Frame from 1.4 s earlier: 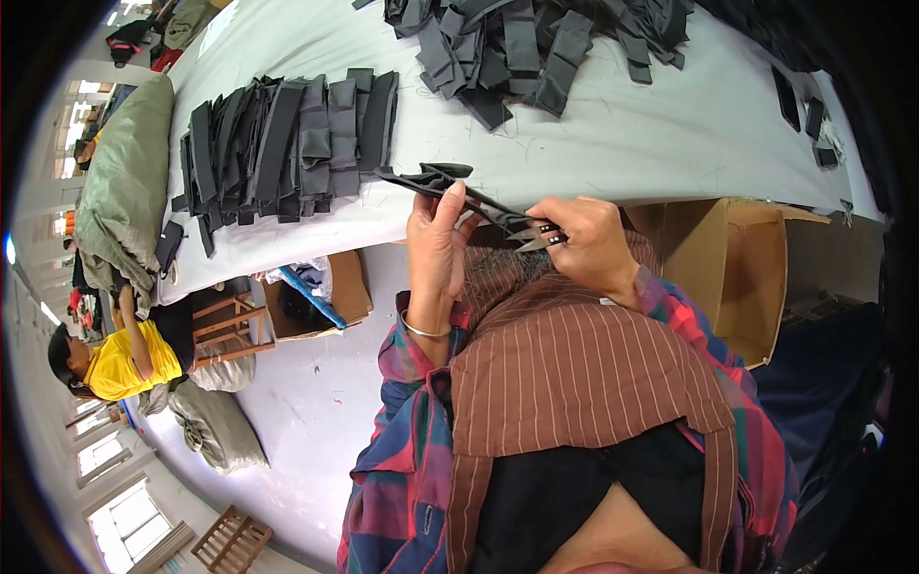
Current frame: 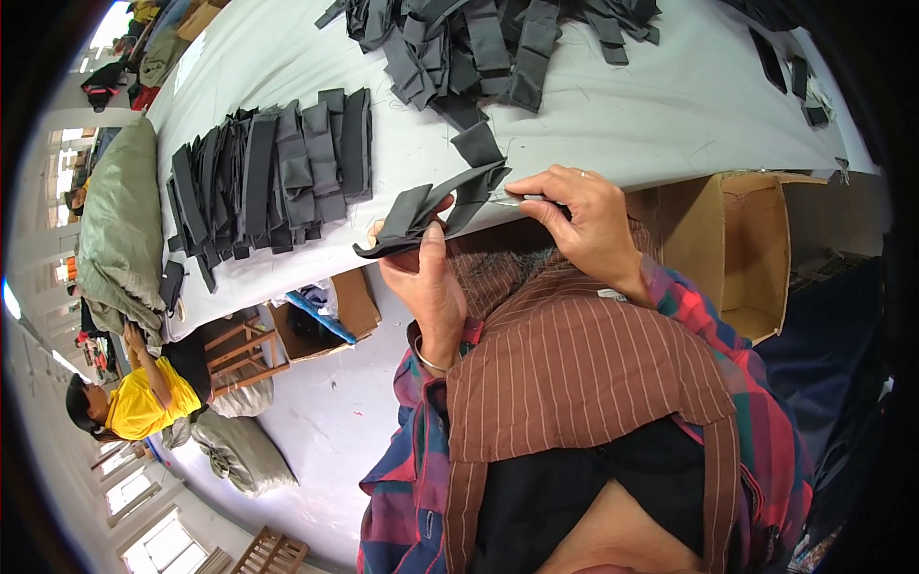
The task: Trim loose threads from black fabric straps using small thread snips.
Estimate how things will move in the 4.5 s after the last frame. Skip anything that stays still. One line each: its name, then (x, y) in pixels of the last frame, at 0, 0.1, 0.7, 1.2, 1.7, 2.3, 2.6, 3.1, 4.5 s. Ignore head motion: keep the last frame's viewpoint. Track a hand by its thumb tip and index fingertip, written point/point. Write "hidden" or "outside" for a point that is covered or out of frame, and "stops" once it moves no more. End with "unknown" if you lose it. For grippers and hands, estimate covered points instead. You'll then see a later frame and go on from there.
black fabric strap: (438, 198) (440, 197) (449, 202) (454, 204) (458, 220) (489, 240) (495, 252) (504, 272) (506, 250)
small thread snips: (526, 199) (525, 200) (508, 204) (510, 203) (511, 203) (509, 193) (517, 185) (528, 222) (519, 189)
left hand: (438, 225)/(406, 204) (434, 225)/(411, 200) (456, 229)/(407, 215) (469, 232)/(415, 216) (430, 210)/(411, 184) (474, 222)/(452, 187) (486, 236)/(465, 194) (483, 256)/(490, 247) (508, 273)/(477, 236)
right hand: (524, 206)/(518, 188) (522, 207)/(516, 191) (506, 209)/(500, 194) (508, 207)/(498, 200) (517, 202)/(508, 195) (513, 200)/(502, 184) (517, 191)/(507, 174) (523, 230)/(516, 212) (497, 207)/(501, 191)

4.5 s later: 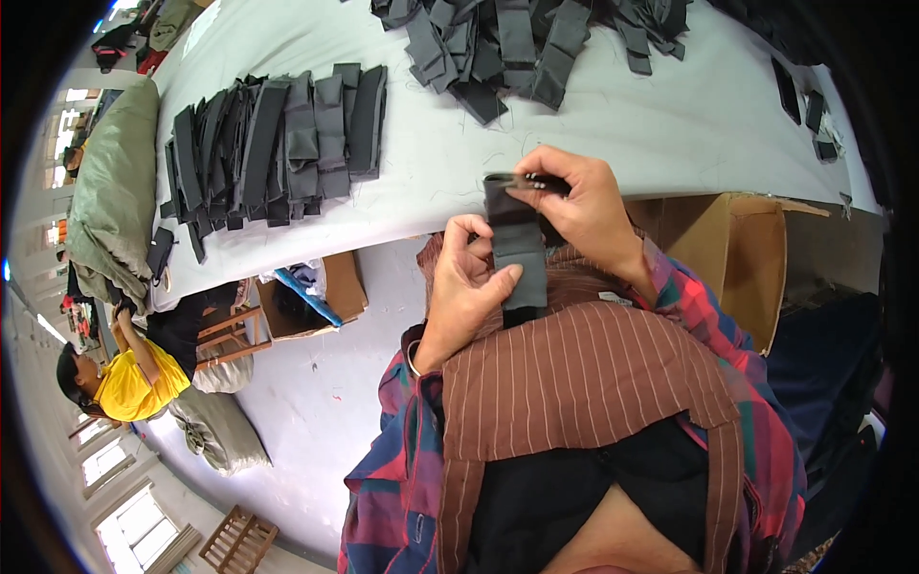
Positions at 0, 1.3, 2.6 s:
black fabric strap: (517, 244) (466, 215) (479, 222)
small thread snips: (537, 184) (517, 212) (536, 232)
left hand: (517, 267)/(488, 226) (426, 222)/(435, 191) (448, 223)/(457, 196)
right hand: (513, 199)/(519, 183) (525, 218)/(516, 203) (540, 242)/(531, 228)

